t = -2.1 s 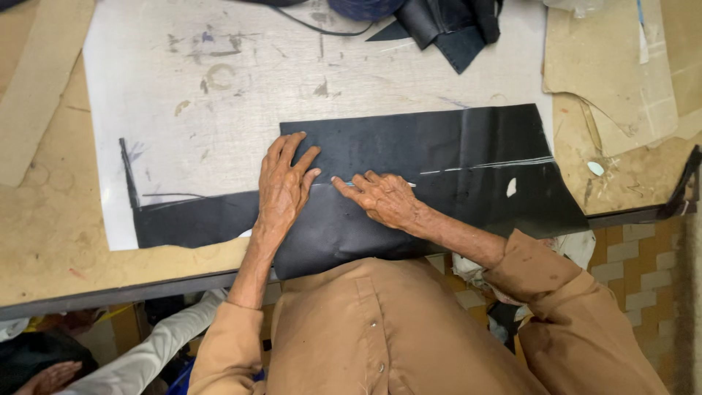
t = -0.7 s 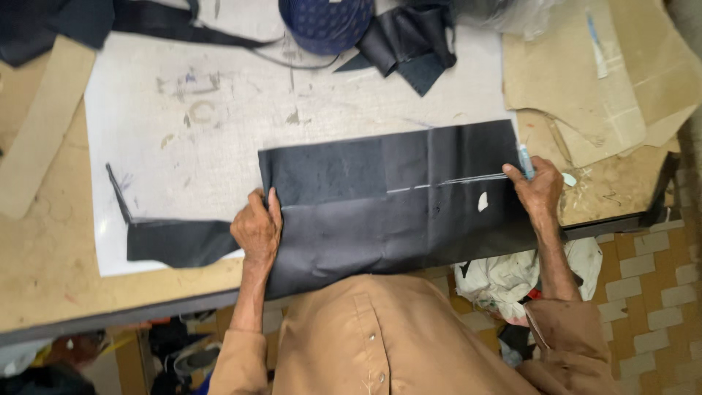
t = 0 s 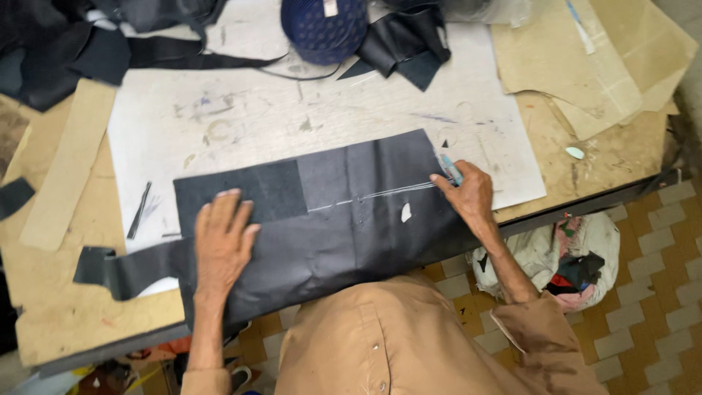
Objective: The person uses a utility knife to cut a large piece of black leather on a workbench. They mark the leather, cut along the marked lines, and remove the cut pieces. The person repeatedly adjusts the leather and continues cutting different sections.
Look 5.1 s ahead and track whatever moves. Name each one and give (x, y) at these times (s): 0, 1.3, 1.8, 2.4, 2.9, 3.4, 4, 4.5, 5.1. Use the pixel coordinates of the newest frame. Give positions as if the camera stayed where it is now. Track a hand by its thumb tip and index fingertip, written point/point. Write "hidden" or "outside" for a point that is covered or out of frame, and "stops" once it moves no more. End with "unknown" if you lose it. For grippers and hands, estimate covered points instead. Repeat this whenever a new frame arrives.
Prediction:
large black leather sheet: (329, 250) (335, 242) (312, 250) (347, 237) (301, 244) (303, 242) (302, 242) (310, 240) (323, 246)
long black leather strip: (307, 183) (319, 173) (273, 184) (288, 181) (254, 181) (253, 176) (257, 174) (267, 174) (293, 177)
teal utility knife: (451, 170) (410, 179) (328, 231) (260, 261) (273, 195) (238, 211) (241, 213) (273, 209) (369, 178)
left hand: (255, 228)/(243, 204) (329, 211)/(311, 179) (175, 204)/(149, 197) (183, 192)/(170, 170) (192, 206)/(138, 197) (195, 206)/(144, 192) (195, 203)/(149, 189) (193, 202)/(154, 188) (200, 181)/(188, 154)
right hand: (434, 178)/(453, 174) (400, 189)/(402, 170) (327, 234)/(319, 213) (264, 277)/(243, 241) (273, 203)/(268, 192) (248, 218)/(234, 213) (254, 216)/(239, 212) (289, 213)/(269, 206) (367, 160)/(360, 153)

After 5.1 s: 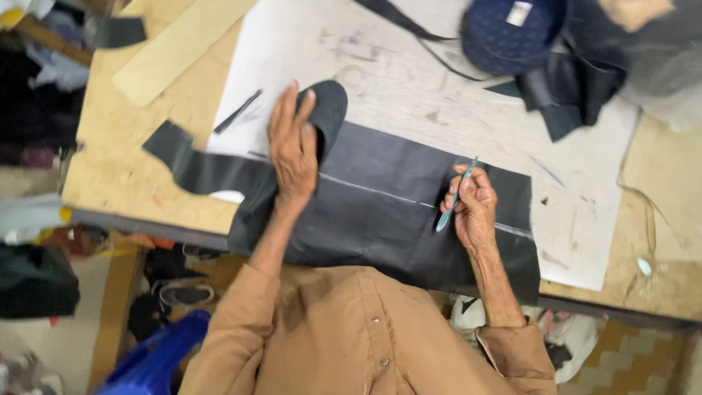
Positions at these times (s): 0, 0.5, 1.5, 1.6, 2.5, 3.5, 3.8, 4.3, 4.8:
long black leather strip: (395, 165) (444, 187) (421, 180) stops
teal utility knife: (456, 195) (483, 235) (514, 202) (515, 202) (505, 191) (519, 192) stops
left hand: (306, 127)/(308, 96) (455, 225)/(464, 190) (352, 170)/(356, 152) (346, 163)/(353, 152) (342, 164)/(352, 153) (338, 181)/(347, 164) (334, 178)/(347, 163) (334, 180)/(336, 176) (301, 178)/(331, 175)
right hand: (465, 179)/(458, 168) (507, 213)/(485, 202) (500, 197)/(510, 198) (501, 196)/(509, 196) (497, 189)/(509, 173) (505, 190)/(514, 176) stops

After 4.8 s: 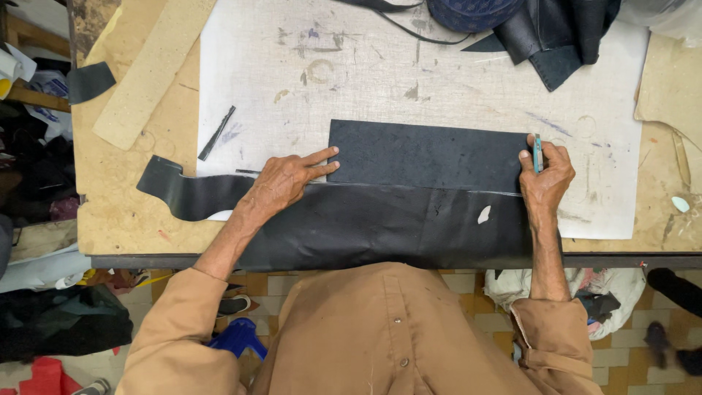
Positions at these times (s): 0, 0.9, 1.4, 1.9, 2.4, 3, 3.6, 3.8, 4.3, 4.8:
teal utility knife: (537, 154) (538, 154) (545, 144) (375, 186) (373, 186) (406, 187) (459, 192) (491, 194) (553, 199) (640, 218)
left hand: (302, 177)/(333, 169) (320, 171)/(336, 162) (326, 164)/(328, 169) (329, 171)/(355, 158) (333, 170)/(355, 162) (328, 171)/(365, 165) (395, 178)/(391, 148) (392, 179)/(394, 149) (394, 178)/(396, 152) (395, 184)/(393, 154)
right hand: (521, 155)/(529, 138) (521, 155)/(529, 139) (527, 152)/(543, 131) (372, 192)/(341, 175) (368, 196)/(338, 176) (395, 201)/(369, 179) (437, 206)/(412, 182) (467, 209)/(443, 183) (542, 209)/(513, 191) (607, 215)/(601, 208)

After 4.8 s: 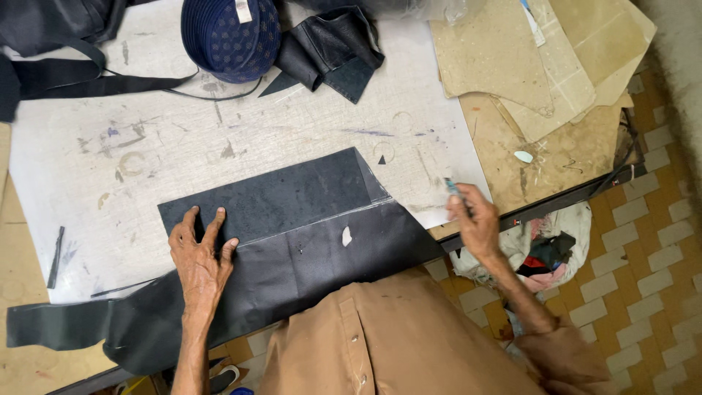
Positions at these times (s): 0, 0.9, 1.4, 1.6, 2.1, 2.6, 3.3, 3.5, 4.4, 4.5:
large black leather sheet: (291, 269) (291, 269) (291, 269) (291, 269) (291, 269) (284, 258) (293, 264) (288, 263) (237, 228) (241, 229)
long black leather strip: (269, 204) (255, 196) (218, 130) (209, 138) stops
teal utility knife: (457, 195) (404, 139) (455, 94) (474, 82) (464, 106) (475, 117) stops
thin black leather scrap: (56, 258) (56, 258) (56, 258) (53, 232) hidden hidden hidden hidden hidden hidden
left hand: (238, 241)/(223, 215) (129, 210)/(142, 220) outside (46, 219)/(16, 211) outside (90, 311)/(10, 347) outside outside (55, 267)/(3, 250) (110, 280)/(81, 264)
right hand: (451, 194)/(448, 187) (380, 147)/(388, 149) (432, 93)/(438, 92) (464, 81)/(464, 78) (470, 132)/(483, 114) (408, 239)/(434, 222) (410, 242)/(426, 235) (410, 245)/(426, 236) (346, 158)/(353, 133) (364, 170)/(372, 153)

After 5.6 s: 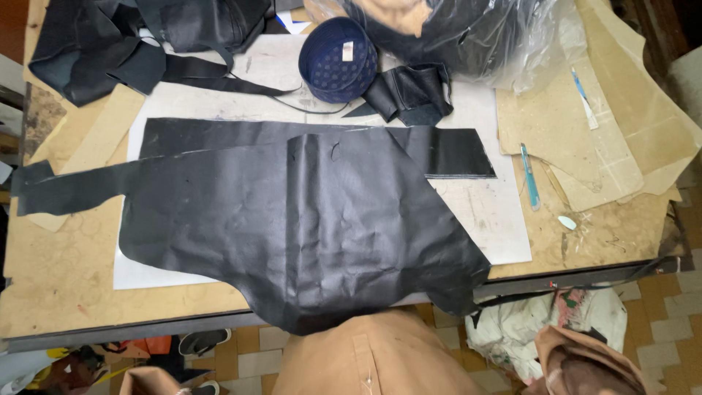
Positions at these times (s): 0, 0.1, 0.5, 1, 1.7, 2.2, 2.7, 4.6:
large black leather sheet: (302, 225) (302, 225) (302, 225) (313, 206) (317, 207) (311, 204) (296, 220) (583, 239)
long black leather strip: (313, 128) (313, 128) (313, 128) (313, 128) (447, 132) (440, 155) (421, 227) (553, 193)
left hand: (213, 348)/(214, 332) (151, 344)/(140, 332) (165, 218)/(157, 205) (212, 205)/(189, 187) (254, 209)/(223, 192) (383, 219)/(352, 186) (307, 226)/(289, 196) unknown

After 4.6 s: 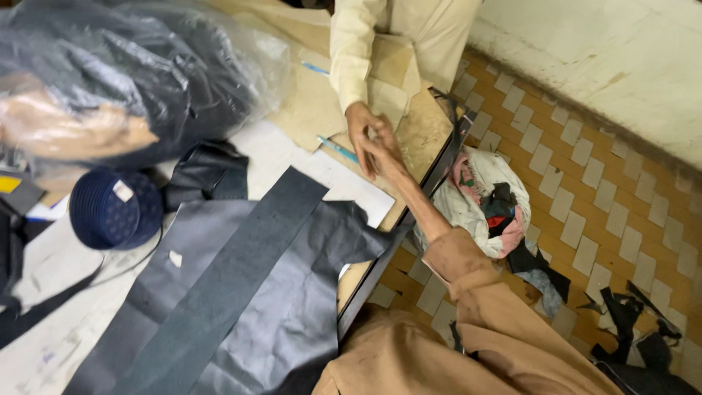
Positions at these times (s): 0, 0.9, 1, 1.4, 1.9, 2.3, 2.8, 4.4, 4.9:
large black leather sheet: (258, 307) (258, 307) (258, 307) (258, 307) (145, 391) outside (177, 345) (191, 319) (191, 319)
long black leather strip: (225, 283) (225, 283) (223, 310) (220, 349) (244, 334) (249, 327) (249, 327) (245, 315) (181, 386)
right hand: (349, 120)/(361, 92) (382, 137)/(416, 101) (344, 195)/(358, 159) (322, 291)/(312, 259) (345, 208)/(344, 202) (335, 205)/(339, 195) (333, 191)/(334, 181) (348, 214)/(349, 196) (282, 306)/(273, 315)

